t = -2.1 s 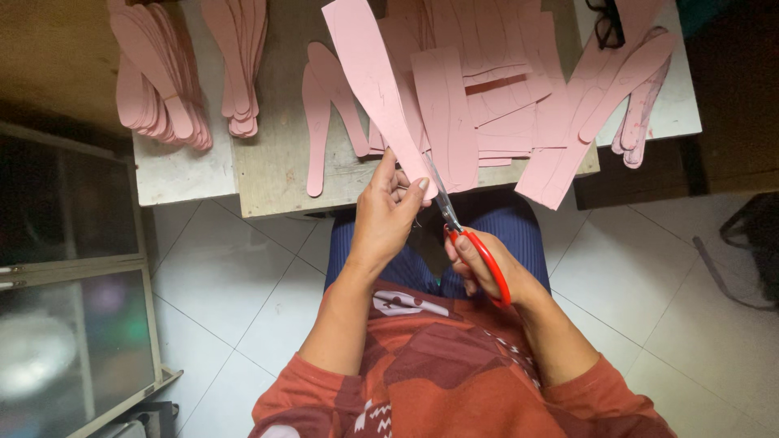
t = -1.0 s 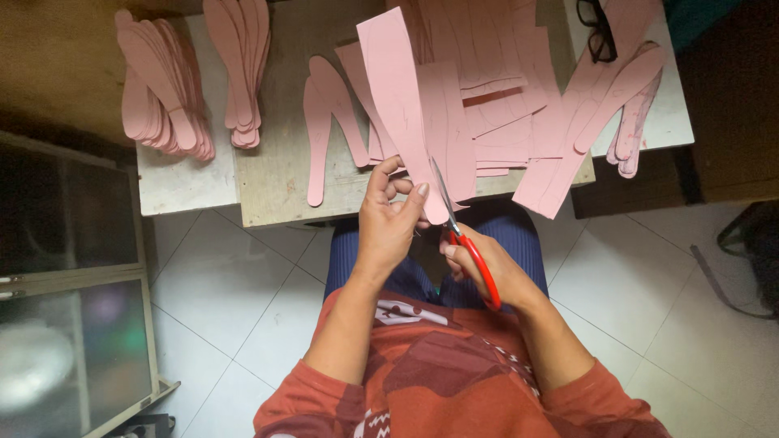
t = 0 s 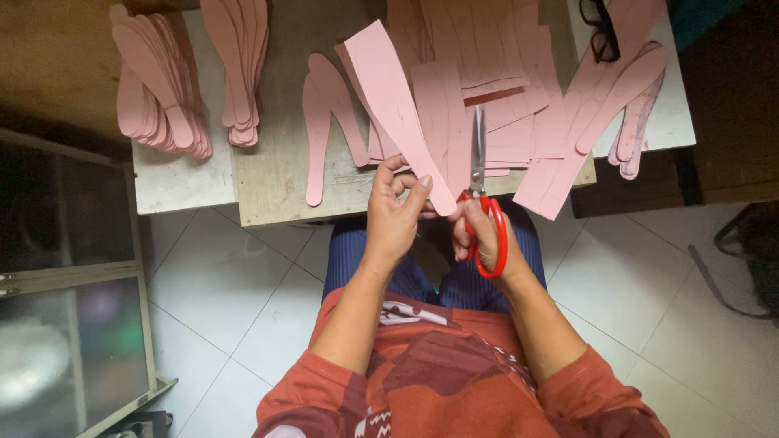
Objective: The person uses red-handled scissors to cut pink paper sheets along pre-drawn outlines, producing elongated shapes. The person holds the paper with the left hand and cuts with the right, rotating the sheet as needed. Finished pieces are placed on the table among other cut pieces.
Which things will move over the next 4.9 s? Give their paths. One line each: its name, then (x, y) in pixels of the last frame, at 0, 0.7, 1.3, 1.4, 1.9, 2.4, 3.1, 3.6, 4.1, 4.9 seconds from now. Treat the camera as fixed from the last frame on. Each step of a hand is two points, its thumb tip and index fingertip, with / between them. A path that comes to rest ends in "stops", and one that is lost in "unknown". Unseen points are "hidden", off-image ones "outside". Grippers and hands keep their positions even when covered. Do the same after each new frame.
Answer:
red-handled scissors: (478, 195) (456, 244) (463, 252) (464, 253) (463, 255) (477, 265) (478, 283) (492, 279) (483, 271) (474, 234)
narrow pink paper piece: (398, 119) (398, 161) (411, 164) (411, 164) (409, 163) (430, 180) (429, 179) (440, 170) (431, 165) (423, 215)
left hand: (425, 182)/(412, 161) (411, 188)/(398, 163) (421, 191)/(408, 166) (421, 191)/(408, 165) (419, 190)/(406, 166) (434, 198)/(424, 173) (434, 192)/(425, 171) (436, 162)/(425, 139) (429, 155)/(419, 137) (397, 161)/(410, 154)
right hand: (470, 201)/(455, 220) (450, 275)/(435, 257) (456, 276)/(454, 273) (455, 276)/(457, 279) (455, 267)/(452, 272) (452, 272)/(432, 229) (446, 256)/(448, 256) (452, 232)/(440, 210) (448, 222)/(449, 227) (446, 263)/(457, 261)

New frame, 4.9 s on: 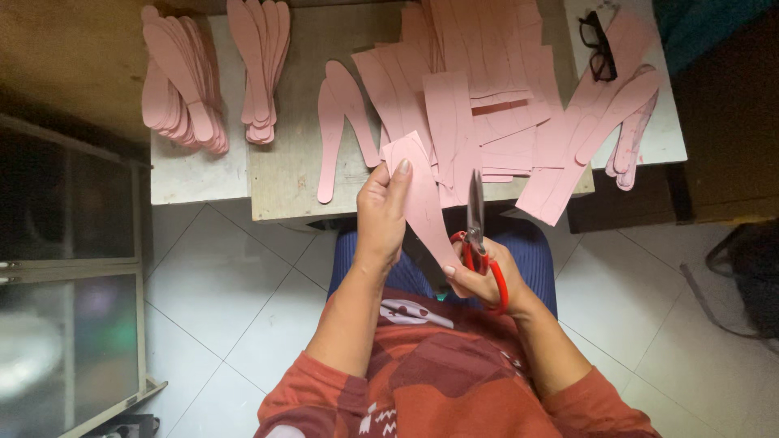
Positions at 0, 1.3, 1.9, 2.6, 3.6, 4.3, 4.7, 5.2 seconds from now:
red-handled scissors: (476, 241) (465, 249) (468, 242) (478, 235) (483, 239) (487, 239) (484, 236) (474, 217)
narrow pink paper piece: (427, 219) (444, 245) (444, 251) (449, 258) (432, 268) (418, 269) (402, 261) (388, 207)
left hand: (405, 165)/(418, 160) (435, 186)/(438, 175) (444, 191)/(446, 184) (452, 196)/(455, 191) (457, 211)/(462, 202) (453, 221)/(460, 216) (421, 192)/(444, 207) (450, 183)/(460, 189)
right hand: (448, 268)/(458, 266) (464, 266)/(445, 254) (463, 250)/(452, 256) (473, 248)/(464, 256) (482, 247)/(473, 263) (490, 255)/(475, 264) (497, 247)/(475, 269) (477, 223)/(448, 236)

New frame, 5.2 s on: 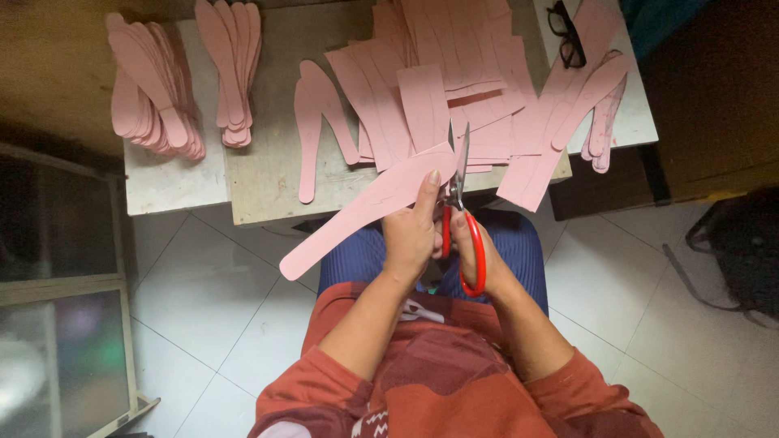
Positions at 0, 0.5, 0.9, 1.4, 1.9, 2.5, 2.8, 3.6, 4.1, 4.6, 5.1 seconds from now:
red-handled scissors: (458, 209) (458, 214) (459, 224) (444, 223) (447, 217) (449, 222) (450, 224) (449, 204) (452, 192) (494, 175) (502, 153)
narrow pink paper piece: (371, 204) (363, 196) (347, 180) (341, 140) (350, 130) (357, 126) (361, 124) (379, 101) (373, 106) (328, 124) (328, 124)
wide pink sheet with outlines: (427, 118) (427, 118) (427, 118) (427, 118) (427, 118) (427, 118) (427, 118) (427, 118) (427, 118) (427, 118) (442, 127)
left hand: (432, 177)/(442, 182) (428, 177)/(435, 173) (417, 182)/(421, 176) (417, 170)/(408, 161) (426, 176)/(418, 166) (423, 181)/(417, 170) (410, 165)/(406, 153) (417, 157)/(414, 143) (405, 154)/(401, 143) (404, 181)/(384, 151) (418, 197)/(414, 167)
right hand: (461, 215)/(434, 229) (463, 221)/(439, 236) (467, 228)/(453, 251) (442, 231)/(435, 253) (451, 222)/(434, 242) (452, 229)/(448, 254) (449, 229)/(452, 257) (447, 208)/(447, 236) (446, 192)/(447, 227) (455, 181)/(485, 187) (455, 162)/(481, 154)

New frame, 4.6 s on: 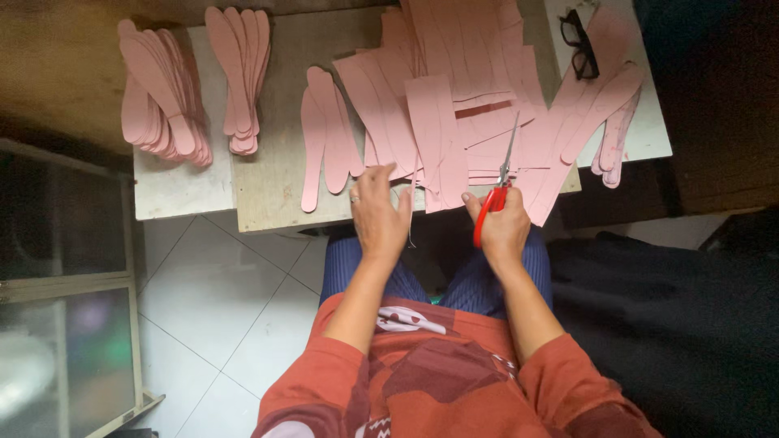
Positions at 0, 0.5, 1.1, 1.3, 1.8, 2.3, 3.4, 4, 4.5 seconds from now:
red-handled scissors: (502, 185) (510, 163) (564, 161) (577, 164) (517, 175) (442, 243) (455, 249) (457, 245) (463, 244)
wide pink sheet with outlines: (438, 142) (447, 142) (466, 109) (484, 102) (396, 111) (397, 94) (421, 109) (418, 107) (442, 119)
left hand: (410, 188)/(391, 159) (424, 204)/(421, 175) (437, 159)/(410, 121) (426, 179)/(422, 153) (425, 174)/(419, 157) (416, 171)/(409, 144) (428, 178)/(419, 147) (417, 171)/(409, 149) (434, 187)/(425, 161)
right hand: (462, 189)/(492, 196) (462, 170)/(489, 163) (499, 181)/(526, 175) (509, 177)/(536, 172) (498, 192)/(490, 191) (445, 282)/(420, 244) (454, 260)/(450, 277) (453, 260)/(454, 278) (464, 255)/(454, 274)

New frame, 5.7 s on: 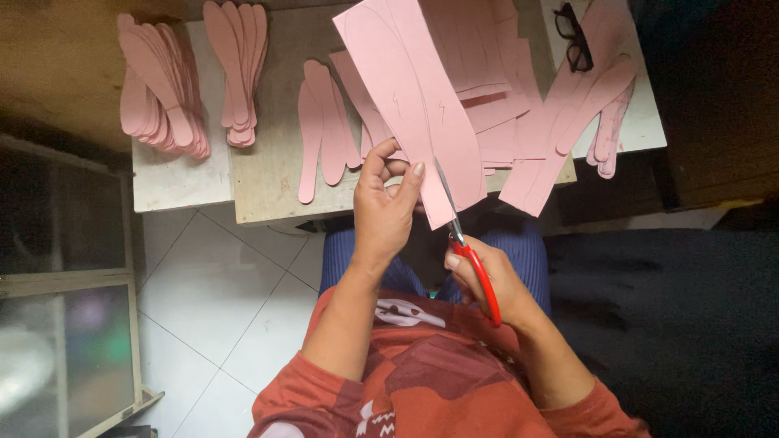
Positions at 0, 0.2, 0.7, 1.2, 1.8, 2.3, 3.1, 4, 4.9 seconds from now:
wide pink sheet with outlines: (416, 113) (403, 108) (433, 124) (433, 125) (410, 133) (416, 146) (415, 145) (414, 154) (435, 172)
left hand: (419, 168)/(405, 142) (410, 165)/(394, 141) (427, 185)/(418, 160) (430, 185)/(419, 160) (412, 159)/(412, 149) (412, 168)/(413, 153) (414, 170)/(414, 154) (403, 163)/(401, 146) (428, 184)/(426, 171)
right hand: (451, 257)/(454, 269) (452, 265)/(440, 264) (448, 259)/(438, 253) (447, 248)/(447, 257) (449, 265)/(434, 262) (463, 269)/(433, 266) (447, 253)/(447, 266) (446, 258)/(447, 274) (463, 233)/(426, 226)

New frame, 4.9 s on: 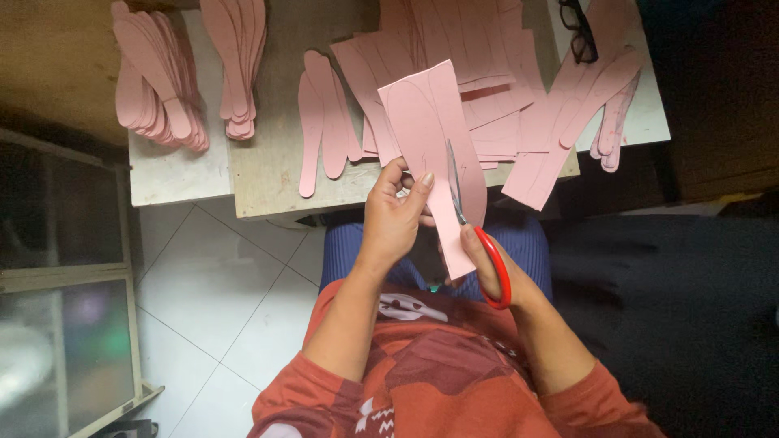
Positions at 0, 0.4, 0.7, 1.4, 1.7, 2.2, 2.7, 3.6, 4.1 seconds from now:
red-handled scissors: (464, 225) (464, 224) (462, 222) (457, 230) (462, 216) (461, 218) (456, 222) (455, 205) (458, 190)
wide pink sheet with outlines: (437, 165) (438, 166) (437, 164) (428, 174) (438, 183) (439, 189) (430, 197) stops
left hand: (430, 177)/(427, 165) (431, 176)/(430, 165) (429, 173)/(428, 161) (417, 153)/(418, 146) (433, 162)/(431, 154) (432, 163)/(430, 155) (419, 153)/(419, 149) (422, 148)/(422, 147) (431, 151)/(429, 144)
right hand: (465, 227)/(427, 220) (467, 226)/(439, 246) (468, 229)/(438, 254) (459, 238)/(455, 265) (464, 224)/(444, 236) (469, 226)/(463, 262) (461, 228)/(452, 255) (463, 210)/(450, 240) (461, 200)/(449, 226)

